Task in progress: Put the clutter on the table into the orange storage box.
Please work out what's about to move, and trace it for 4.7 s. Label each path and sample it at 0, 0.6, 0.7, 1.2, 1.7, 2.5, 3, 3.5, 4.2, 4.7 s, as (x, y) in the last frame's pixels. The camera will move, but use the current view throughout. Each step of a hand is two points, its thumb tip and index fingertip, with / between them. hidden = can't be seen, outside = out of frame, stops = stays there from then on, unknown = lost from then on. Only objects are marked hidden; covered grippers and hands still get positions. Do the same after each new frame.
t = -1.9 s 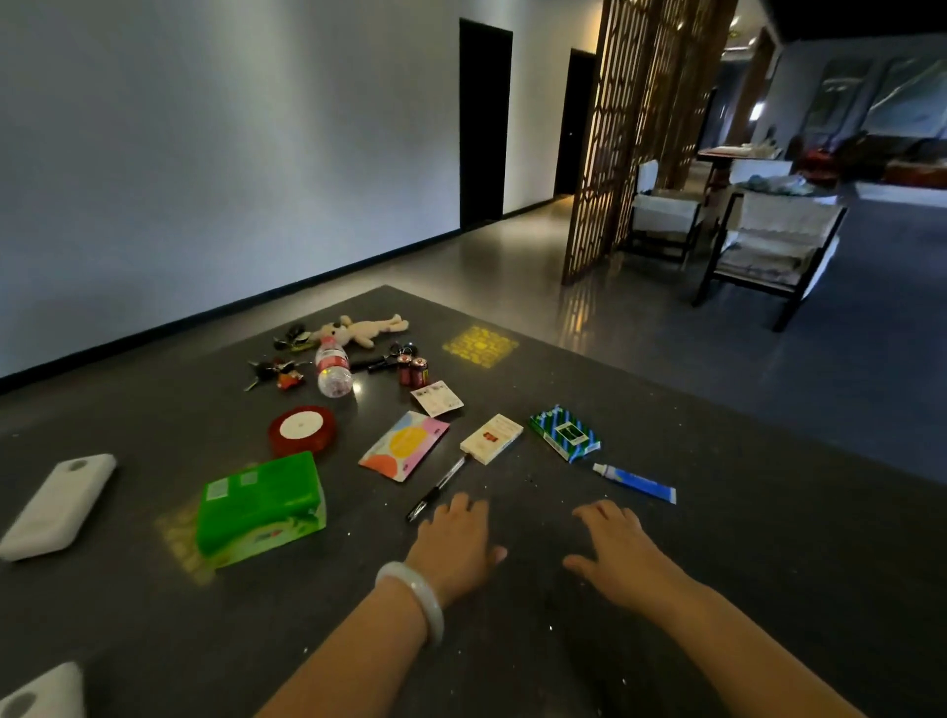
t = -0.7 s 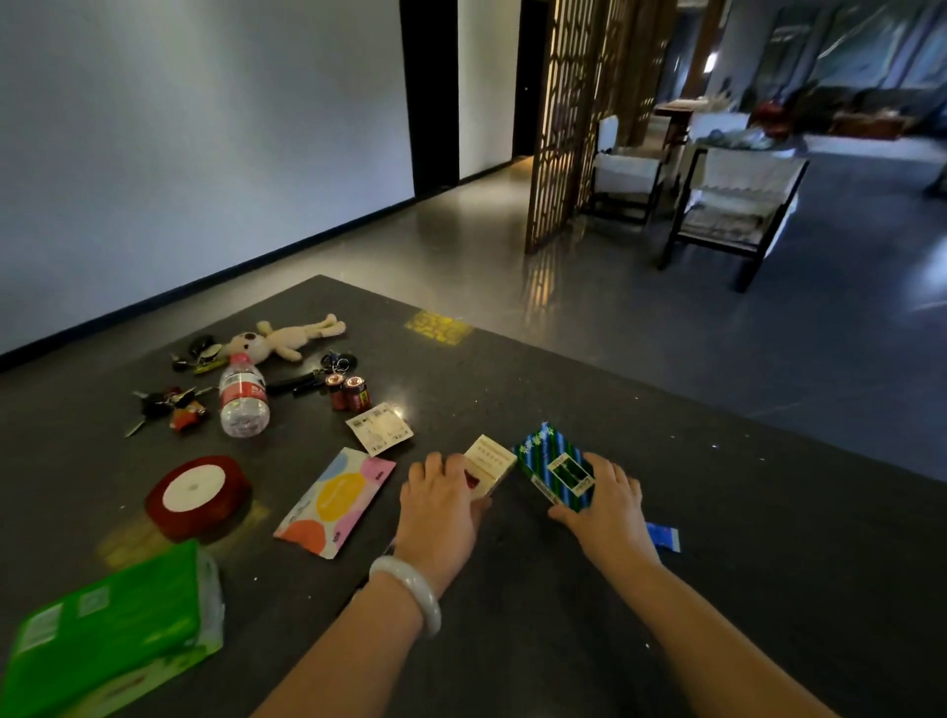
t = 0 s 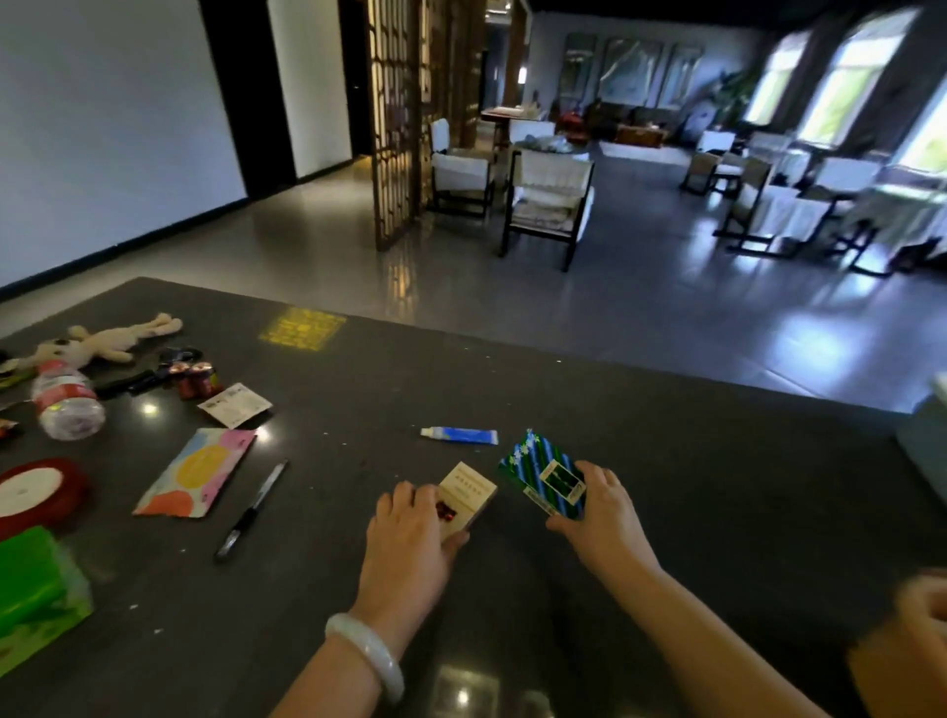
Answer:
cream cigarette pack: (462, 499) outside outside outside outside outside outside outside outside outside
green and blue striped box: (545, 474) outside outside outside outside outside outside outside outside outside
left hand: (469, 526)/(443, 473) outside outside outside outside outside outside outside outside outside
right hand: (550, 519)/(580, 454) outside outside outside outside outside outside outside outside outside

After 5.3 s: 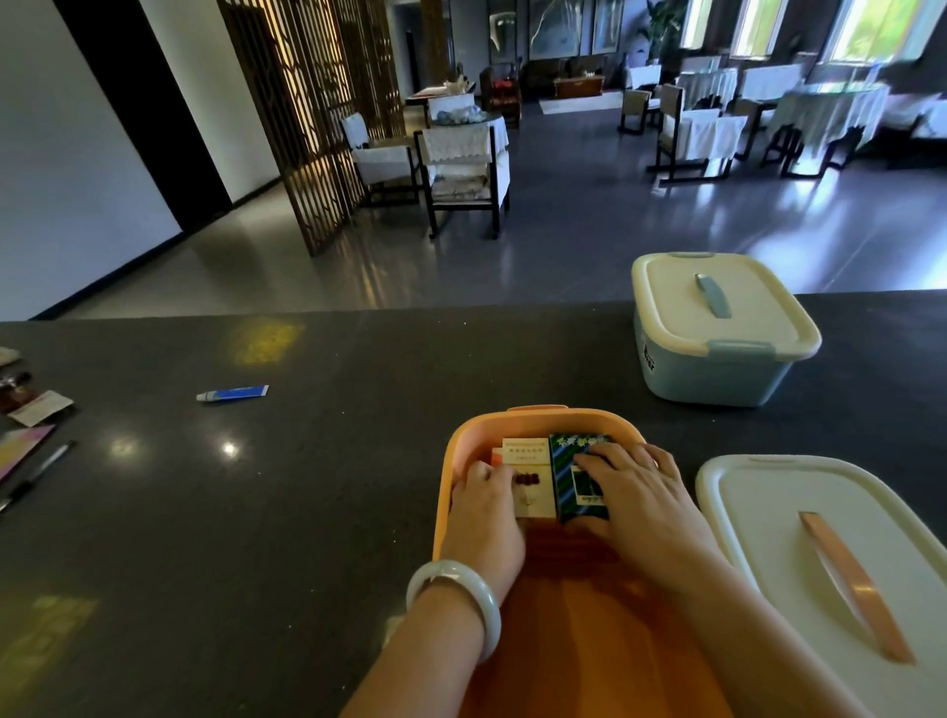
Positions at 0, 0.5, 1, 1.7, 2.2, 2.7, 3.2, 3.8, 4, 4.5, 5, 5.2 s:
blue tube with white cap: (234, 394) (234, 394) (234, 394) (234, 394) (220, 394) (170, 442) (156, 461) (261, 416) (364, 386) (612, 421) (564, 438) (558, 439)
black pen: (36, 477) (36, 477) (36, 477) (36, 477) (36, 477) (36, 477) (42, 474) (180, 420) (280, 390) (508, 425) (493, 432) (495, 434)
left hand: (517, 502)/(524, 463) (518, 501)/(518, 452) (351, 494)/(344, 436) (113, 478)/(98, 435) (151, 470)/(128, 437) (146, 474)/(126, 440) (25, 486)/(23, 480) (156, 440)/(162, 427) (260, 411)/(263, 399) (489, 442)/(498, 426) (469, 451)/(477, 432) (471, 455)/(478, 436)
right hand: (564, 510)/(570, 443) (560, 487)/(571, 432) (405, 458)/(389, 415) (187, 443)/(184, 410) (218, 413)/(225, 380) (168, 454)/(178, 440) (152, 473)/(164, 458) (252, 429)/(257, 421) (354, 404)/(359, 392) (613, 447)/(621, 419) (563, 444)/(555, 424) (571, 437)/(567, 423)

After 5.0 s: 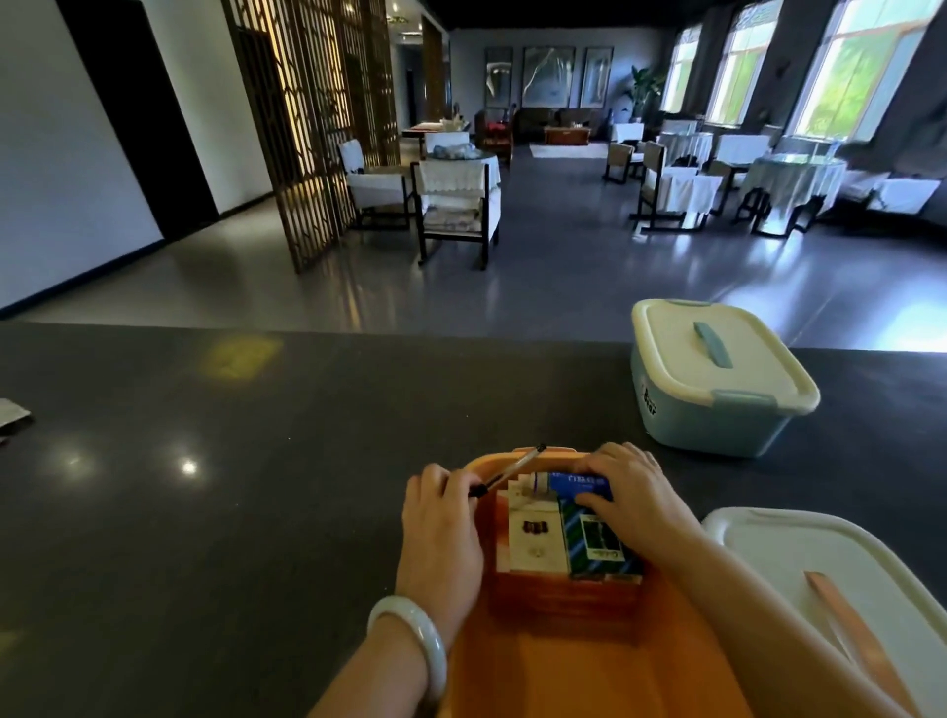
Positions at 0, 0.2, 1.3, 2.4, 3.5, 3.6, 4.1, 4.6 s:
blue tube with white cap: (574, 484) (567, 485) (565, 483) (555, 482) (555, 482) (555, 482) (555, 482) hidden
black pen: (503, 475) (505, 478) (542, 484) (541, 500) (553, 505) (553, 505) (556, 504) (537, 509)
left hand: (479, 496)/(487, 475) (481, 500)/(488, 479) (541, 481)/(558, 467) (505, 499)/(509, 480) (510, 499)/(508, 482) (513, 501)/(508, 481) (517, 501)/(511, 484) (400, 494)/(392, 458)
right hand: (573, 491)/(565, 469) (581, 483)/(576, 468) (579, 494)/(581, 492) (578, 499)/(586, 496) (574, 502)/(581, 487) (574, 503)/(580, 488) (573, 503)/(580, 492) (445, 453)/(437, 435)

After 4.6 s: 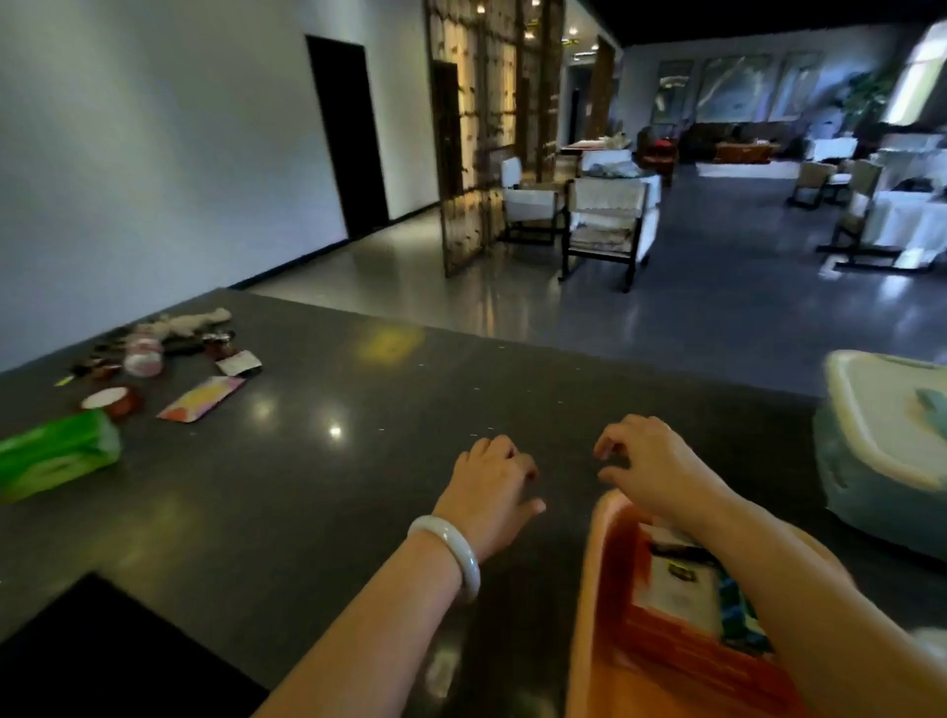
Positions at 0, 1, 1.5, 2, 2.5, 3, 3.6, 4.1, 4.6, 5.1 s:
green tissue pack: (56, 453) (56, 453) (74, 450) (99, 461) (101, 471) (163, 462) (246, 444) (441, 467) (599, 550) (597, 554)
colorful flat packet: (201, 398) (201, 398) (213, 401) (226, 444) (246, 458) (265, 450) (358, 442) (593, 468) (750, 561) (738, 590)
left hand: (545, 499)/(541, 463) (102, 449)/(79, 405) (89, 472)/(60, 416) (111, 488)/(87, 424) (72, 456)/(55, 476) (145, 449)/(136, 453) (227, 443)/(245, 430) (430, 479)/(422, 415) (564, 469)/(578, 487) (588, 541)/(582, 481)
right hand: (594, 470)/(588, 451) (160, 433)/(181, 410) (173, 427)/(186, 390) (186, 448)/(187, 428) (199, 460)/(210, 424) (223, 434)/(232, 435) (313, 421)/(323, 420) (556, 454)/(561, 446) (739, 558)/(729, 530) (731, 587)/(732, 544)

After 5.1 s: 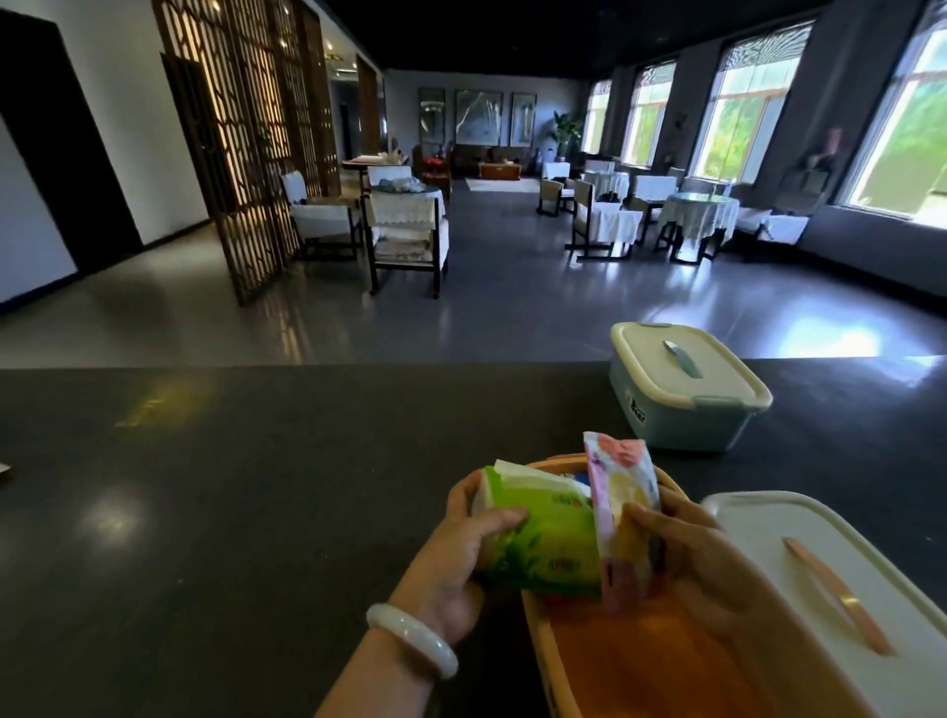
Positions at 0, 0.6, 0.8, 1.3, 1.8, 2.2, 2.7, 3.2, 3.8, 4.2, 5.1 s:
green tissue pack: (542, 530) (608, 544) (654, 580) (668, 633) (670, 644) (669, 644) (653, 643) (667, 632) (665, 669) stops
colorful flat packet: (624, 517) (691, 498) (705, 487) (678, 478) (674, 484) (676, 487) (676, 490) (679, 492) (670, 529) (691, 579) (683, 611)
left hand: (532, 522)/(501, 475) (620, 550)/(552, 499) (652, 596)/(589, 531) (665, 664)/(598, 587) (670, 633)/(602, 574) (629, 654)/(614, 545) (638, 705)/(627, 582) (663, 680)/(641, 572) (638, 577)/(598, 498) (638, 552)/(623, 528) (591, 588)/(564, 533)
right hand: (631, 515)/(618, 484) (695, 486)/(667, 471) (707, 473)/(693, 466) (679, 468)/(676, 461) (676, 471)/(669, 468) (680, 477)/(669, 471) (679, 475)/(668, 471) (681, 478)/(669, 474) (661, 502)/(644, 485) (663, 554)/(652, 534) (679, 651)/(631, 571)

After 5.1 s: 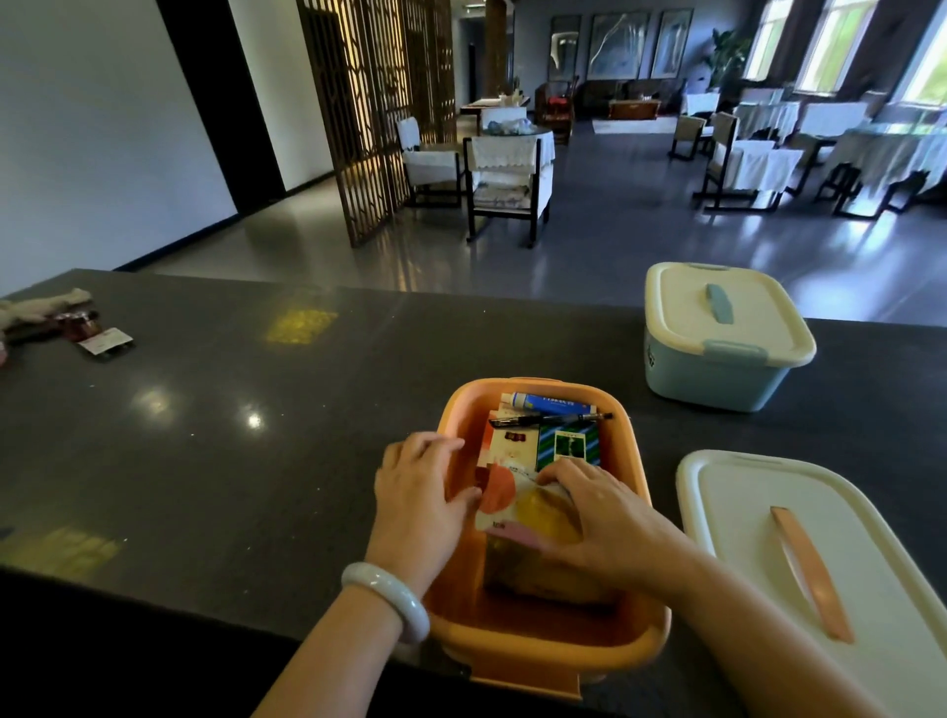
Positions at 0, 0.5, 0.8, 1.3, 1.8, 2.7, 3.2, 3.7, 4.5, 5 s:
colorful flat packet: (536, 511) (525, 527) (524, 528) (522, 528) (521, 537) hidden hidden hidden hidden hidden
red ribbon roll: outside outside outside outside outside outside outside outside (15, 431) (125, 392)
left hand: (481, 484)/(467, 432) (473, 503)/(457, 429) (472, 506)/(452, 431) (472, 505)/(455, 432) (346, 492)/(349, 449) outside outside outside outside (106, 402)/(97, 369)
right hand: (520, 543)/(526, 479) (532, 559)/(524, 490) (541, 565)/(526, 486) (522, 559)/(523, 484) (393, 465)/(382, 428) outside/(2, 454) outside/(8, 407) outside/(26, 396) outside/(28, 407) (104, 375)/(131, 366)

